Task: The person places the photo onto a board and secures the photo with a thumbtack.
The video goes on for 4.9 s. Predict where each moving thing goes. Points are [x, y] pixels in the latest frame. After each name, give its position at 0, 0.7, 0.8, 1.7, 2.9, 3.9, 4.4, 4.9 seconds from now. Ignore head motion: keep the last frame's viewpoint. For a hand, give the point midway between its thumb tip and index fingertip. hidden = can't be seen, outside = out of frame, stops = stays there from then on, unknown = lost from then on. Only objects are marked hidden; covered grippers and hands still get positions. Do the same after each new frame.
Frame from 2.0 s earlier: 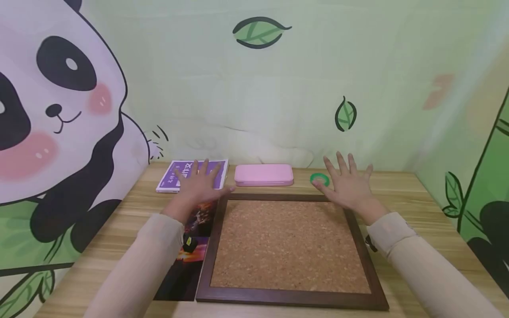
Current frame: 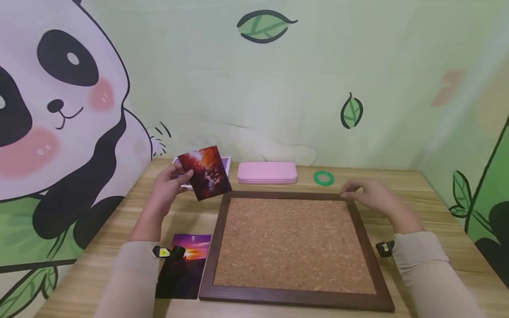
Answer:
red autumn forest photo: [206, 173] [255, 227] [254, 229] stops
small thumbtack: [341, 195] [258, 190] [256, 197] [255, 209] stops
left hand: [195, 171] [245, 205] stops
right hand: [332, 192] [255, 188] [253, 193] [251, 205] stops

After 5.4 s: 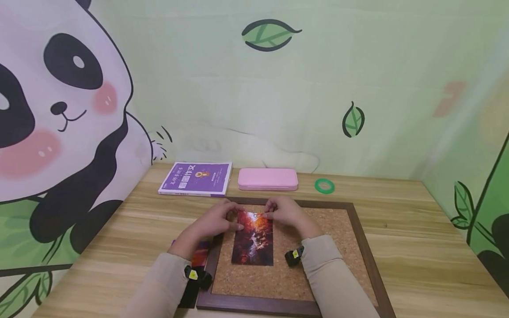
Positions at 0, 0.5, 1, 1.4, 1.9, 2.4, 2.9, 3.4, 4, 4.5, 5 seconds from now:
purple sunset photo: [196, 262] [196, 262] [186, 270] [190, 251] [190, 248] [189, 244] [196, 207] [241, 207] [284, 217] [296, 228] [298, 235]
left hand: [242, 214] [226, 209] [199, 228] [197, 219] [193, 224] [190, 217] [187, 184] [226, 185] [263, 197] [279, 202] [281, 208]
right hand: [262, 209] [263, 208] [274, 210] [281, 210] [280, 212] [280, 213] [280, 213] [292, 196] [375, 205] [376, 212] [376, 212]

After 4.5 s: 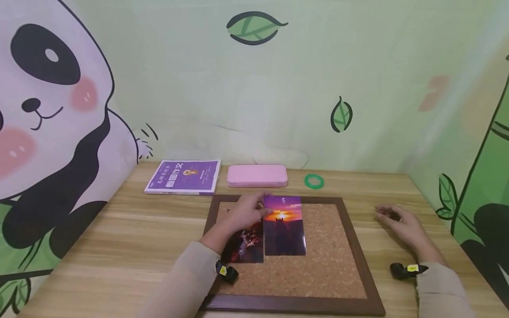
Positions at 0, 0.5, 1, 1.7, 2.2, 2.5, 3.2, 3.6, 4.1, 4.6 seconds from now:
purple sunset photo: [284, 225] [286, 232] stops
small thumbtack: hidden hidden hidden [372, 218] [375, 217] [374, 214] [309, 182] [282, 199] [283, 212] [285, 214]
left hand: [269, 199] [271, 205] [268, 208] stops
right hand: [364, 207] [364, 206] [362, 211] [361, 212] [363, 210] [362, 208] [302, 182] [278, 196] [279, 207] [279, 209]

